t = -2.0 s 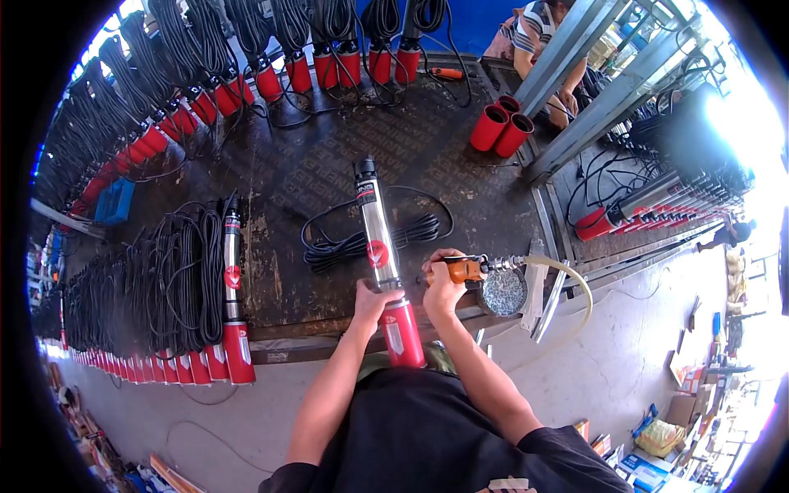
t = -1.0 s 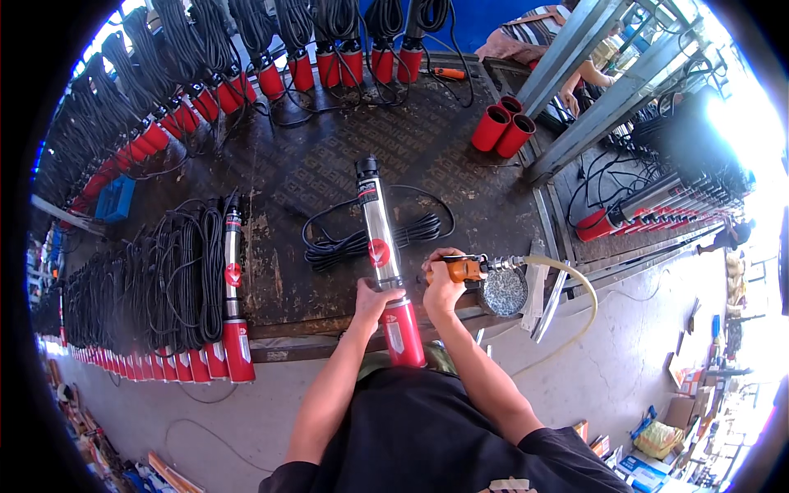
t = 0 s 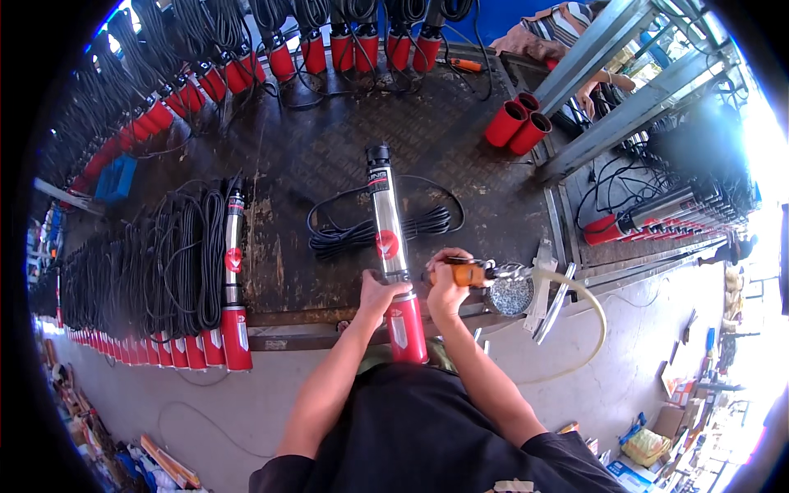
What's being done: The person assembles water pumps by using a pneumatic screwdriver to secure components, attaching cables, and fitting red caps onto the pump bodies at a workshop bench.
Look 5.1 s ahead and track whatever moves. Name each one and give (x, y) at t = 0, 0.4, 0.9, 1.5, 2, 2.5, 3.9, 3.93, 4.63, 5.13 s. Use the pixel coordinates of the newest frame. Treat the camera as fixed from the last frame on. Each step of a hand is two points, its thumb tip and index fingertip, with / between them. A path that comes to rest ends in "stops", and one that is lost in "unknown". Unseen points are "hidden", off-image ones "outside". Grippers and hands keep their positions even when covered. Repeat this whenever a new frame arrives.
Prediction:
orange pneumatic screwdriver: (470, 275) (468, 279) (450, 270) (557, 358) (584, 377) (583, 352) (453, 298) (453, 297) (476, 276) (458, 264)
left hand: (408, 286)/(384, 272) (406, 288)/(384, 274) (402, 285)/(382, 273) (497, 288)/(504, 279) (521, 293)/(518, 293) (503, 281)/(504, 294) (361, 282)/(364, 281) (362, 281)/(365, 281) (402, 269)/(392, 275) (366, 291)/(372, 286)
right hand: (440, 265)/(445, 256) (440, 271)/(449, 261) (426, 261)/(431, 258) (553, 323)/(563, 322) (579, 347)/(590, 346) (570, 328)/(583, 319) (424, 288)/(430, 280) (425, 287)/(432, 279) (452, 259)/(457, 257) (439, 262)/(445, 255)

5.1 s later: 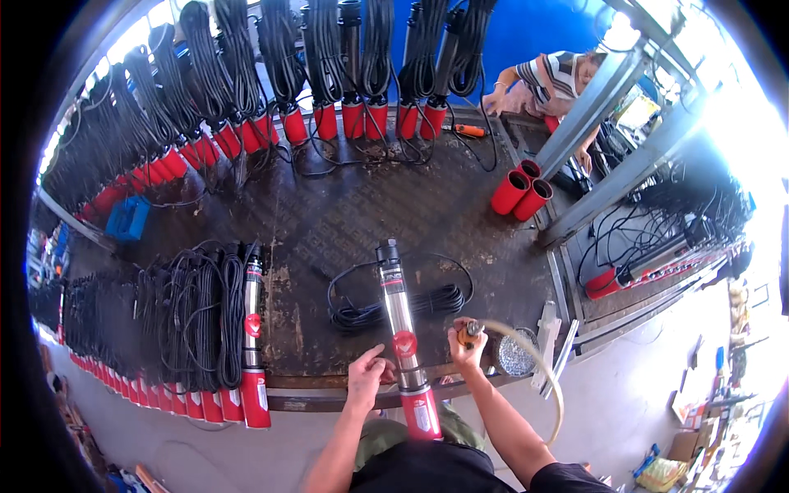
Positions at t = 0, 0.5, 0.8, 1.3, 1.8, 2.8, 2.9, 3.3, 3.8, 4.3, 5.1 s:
orange pneumatic screwdriver: (469, 333) (464, 321) (452, 311) (447, 290) (438, 257) (434, 238) (435, 237) (448, 246) (444, 249) (426, 232) (420, 231)
left hand: (383, 360)/(388, 356) (395, 308)/(401, 317) (394, 305)/(403, 309) (395, 279)/(402, 293) (399, 272)/(406, 266) (376, 282)/(380, 284) (383, 280)/(388, 282) (393, 271)/(400, 272) (396, 265)/(401, 271) (399, 280)/(405, 281) (439, 355)/(403, 337)
right hand: (450, 332)/(456, 325) (432, 313)/(436, 293) (428, 300)/(430, 286) (424, 285)/(428, 270) (417, 251)/(421, 242) (411, 240)/(415, 233) (412, 239)/(416, 232) (419, 244)/(423, 230) (418, 248)/(421, 235) (404, 240)/(404, 228) (401, 237)/(403, 231)

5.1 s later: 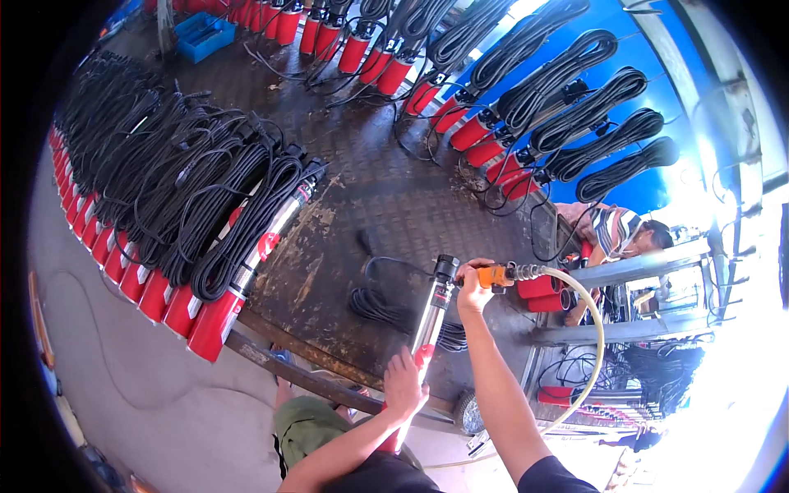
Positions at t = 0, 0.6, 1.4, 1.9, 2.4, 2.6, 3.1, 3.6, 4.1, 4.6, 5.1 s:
steel water pump with red base: (422, 352) (405, 346) (376, 357) (374, 368) (373, 363) (387, 372) (491, 427) (491, 427) (412, 377) (403, 356) (403, 356)
orange pneumatic screwdriver: (492, 276) (451, 420) (440, 393) stops
long metal cable guard strip: hidden hidden hidden hidden (498, 429) (488, 429) (497, 437) (478, 472) (449, 419) (446, 353) (450, 304)
left hand: (424, 382)/(405, 349) (391, 379)/(365, 350) (370, 376)/(342, 349) (374, 384)/(351, 362) (376, 387)/(352, 352) (383, 397)/(373, 370) (478, 473)/(496, 456) (476, 445)/(476, 444) (447, 323)/(426, 331) (449, 266)/(443, 271) (441, 264)/(440, 271)
right hand: (467, 268)/(471, 264) (460, 404)/(447, 391) (433, 321)/(428, 303) (345, 445)/(349, 435) (495, 425)/(494, 431) (495, 423)/(494, 428) (509, 437)/(497, 443) (501, 453)/(502, 439) (429, 426)/(431, 419) (443, 321)/(442, 327) (437, 283)/(444, 288)

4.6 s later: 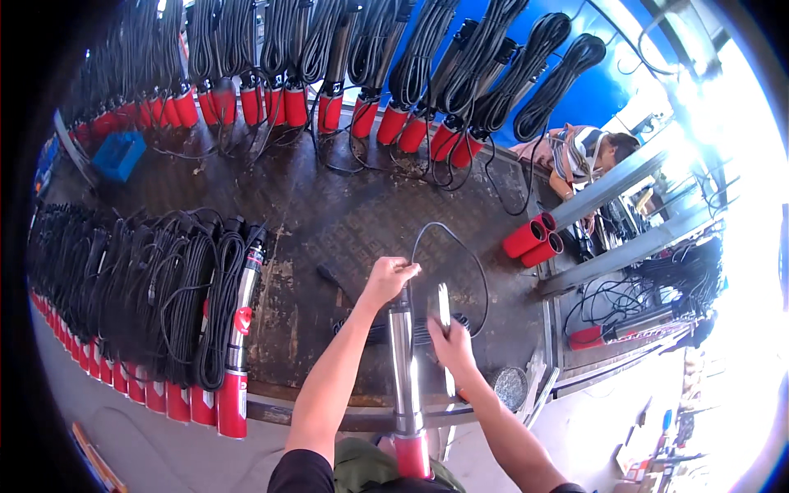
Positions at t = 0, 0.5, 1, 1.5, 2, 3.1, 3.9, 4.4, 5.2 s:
long metal cable guard strip: (446, 351) (432, 302) (430, 327) (410, 358) (407, 357) (401, 371) (405, 372) (407, 372) (411, 365)
left hand: (417, 266)/(415, 272) (410, 266)/(412, 273) (406, 262)/(406, 277) (404, 262)/(403, 274) (403, 262)/(404, 275) (400, 330)/(379, 328) (406, 330)/(382, 322) (411, 330)/(385, 324) (414, 331)/(387, 309)
right hand: (430, 323)/(434, 327) (410, 288)/(421, 288) (415, 321)/(425, 324) (411, 359)/(417, 340) (402, 359)/(414, 336) (448, 379)/(454, 362) (495, 399)/(498, 396) (493, 379)/(492, 375) (417, 301)/(414, 296)

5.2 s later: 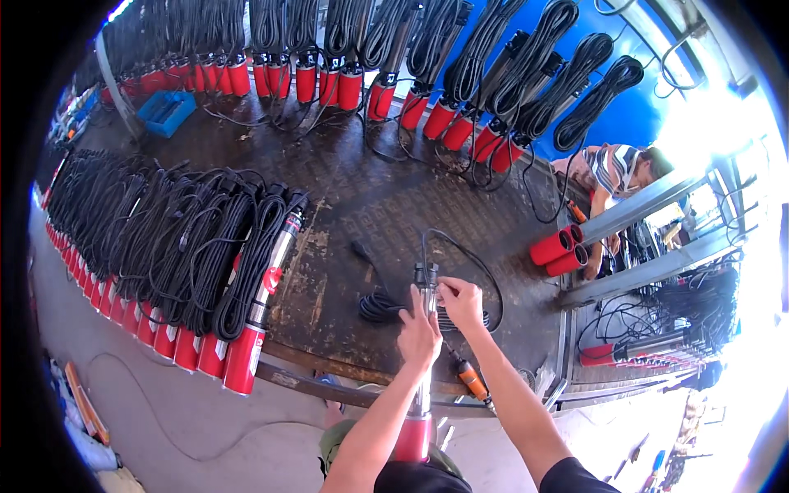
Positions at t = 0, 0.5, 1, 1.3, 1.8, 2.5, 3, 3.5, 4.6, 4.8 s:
orange pneumatic screwdriver: (472, 380) (473, 381) (473, 382) (490, 379) (521, 277) (493, 277) (489, 280) (491, 280) (481, 276) (481, 276)
long metal cable guard strip: (427, 348) (425, 351) (426, 353) (428, 358) (426, 371) (428, 352) (429, 352) (429, 353) (438, 342) (439, 340)
right hand: (441, 287)/(439, 281) (430, 293)/(433, 287) (469, 365)/(451, 368) (489, 365)/(469, 367) (461, 262)/(486, 240) (466, 268)/(473, 255) (463, 271)/(466, 264) (463, 270)/(469, 260) (457, 268)/(460, 261) (457, 269)/(459, 261)

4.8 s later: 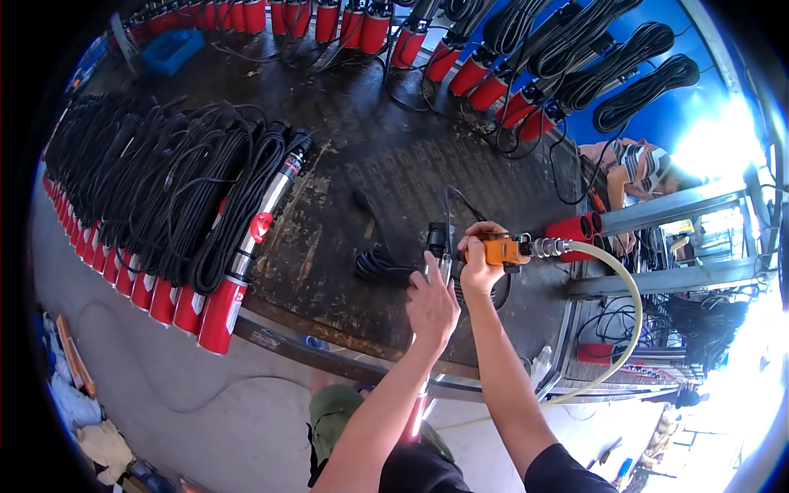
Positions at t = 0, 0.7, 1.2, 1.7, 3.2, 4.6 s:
orange pneumatic screwdriver: (501, 251) (524, 293) (546, 321) (546, 338) (507, 264) (581, 449)
left hand: (449, 284)/(428, 255) (450, 279)/(434, 250) (425, 280)/(407, 269) (390, 306)/(398, 302) (439, 260)/(442, 262) (502, 350)/(500, 341)
right hand: (472, 238)/(476, 229) (496, 277)/(504, 263) (520, 305)/(530, 292) (520, 319)/(533, 309) (477, 245)/(487, 233) (573, 417)/(589, 411)

